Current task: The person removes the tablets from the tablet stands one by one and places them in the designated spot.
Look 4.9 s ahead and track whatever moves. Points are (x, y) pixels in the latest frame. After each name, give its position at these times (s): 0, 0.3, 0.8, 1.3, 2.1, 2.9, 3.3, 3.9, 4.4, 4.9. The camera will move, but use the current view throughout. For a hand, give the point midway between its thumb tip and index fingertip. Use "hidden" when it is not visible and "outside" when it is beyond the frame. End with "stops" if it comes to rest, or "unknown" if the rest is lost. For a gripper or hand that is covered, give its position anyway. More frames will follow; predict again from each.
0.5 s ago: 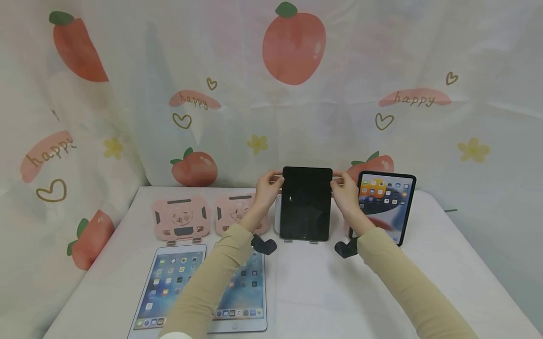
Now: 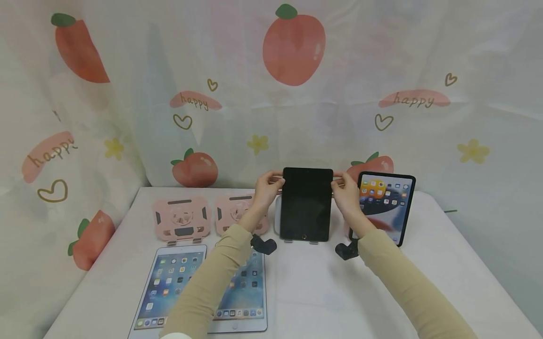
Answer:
black tablet with dark screen: (306, 204) (307, 205) (308, 205) (308, 209) (307, 225) (308, 250) (308, 261) (308, 275) (308, 283) (308, 285)
left hand: (294, 176) (294, 177) (294, 177) (294, 181) (292, 195) (291, 216) (289, 224) (288, 236) (289, 243) (289, 246)
right hand: (342, 177) (342, 178) (344, 178) (345, 181) (345, 195) (346, 216) (344, 225) (343, 239) (342, 247) (340, 250)

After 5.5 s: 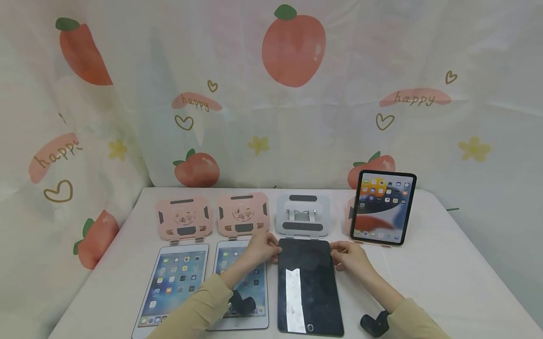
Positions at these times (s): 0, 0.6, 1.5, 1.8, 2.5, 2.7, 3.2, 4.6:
left hand: (290, 248) (290, 248) (296, 247) (304, 247) (322, 238) (327, 233) (336, 224) (361, 191)
right hand: (340, 250) (341, 250) (345, 250) (354, 249) (371, 243) (378, 240) (401, 228) (424, 187)

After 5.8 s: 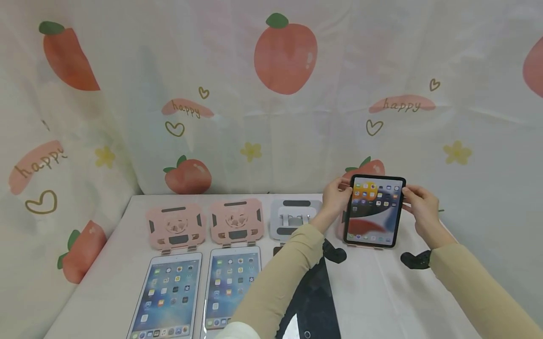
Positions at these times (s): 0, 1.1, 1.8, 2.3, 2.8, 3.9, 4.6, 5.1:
black-framed tablet with colorful screen: (374, 211) (378, 213) (381, 220) (380, 231) (380, 241) (385, 267) (388, 280) (388, 287)
left hand: (360, 185) (363, 188) (366, 194) (364, 202) (363, 213) (362, 233) (361, 246) (359, 252)
right hand: (411, 187) (417, 189) (421, 195) (419, 204) (418, 211) (416, 232) (411, 243) (410, 251)

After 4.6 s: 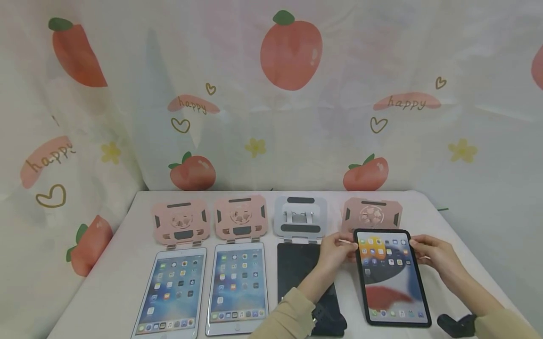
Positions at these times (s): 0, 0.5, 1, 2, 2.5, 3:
black-framed tablet with colorful screen: (391, 277) (391, 284) (390, 288) stops
left hand: (365, 243) (363, 249) (360, 254) (361, 262) (365, 266) (372, 260)
right hand: (415, 241) (414, 249) (413, 252) (413, 256) stops

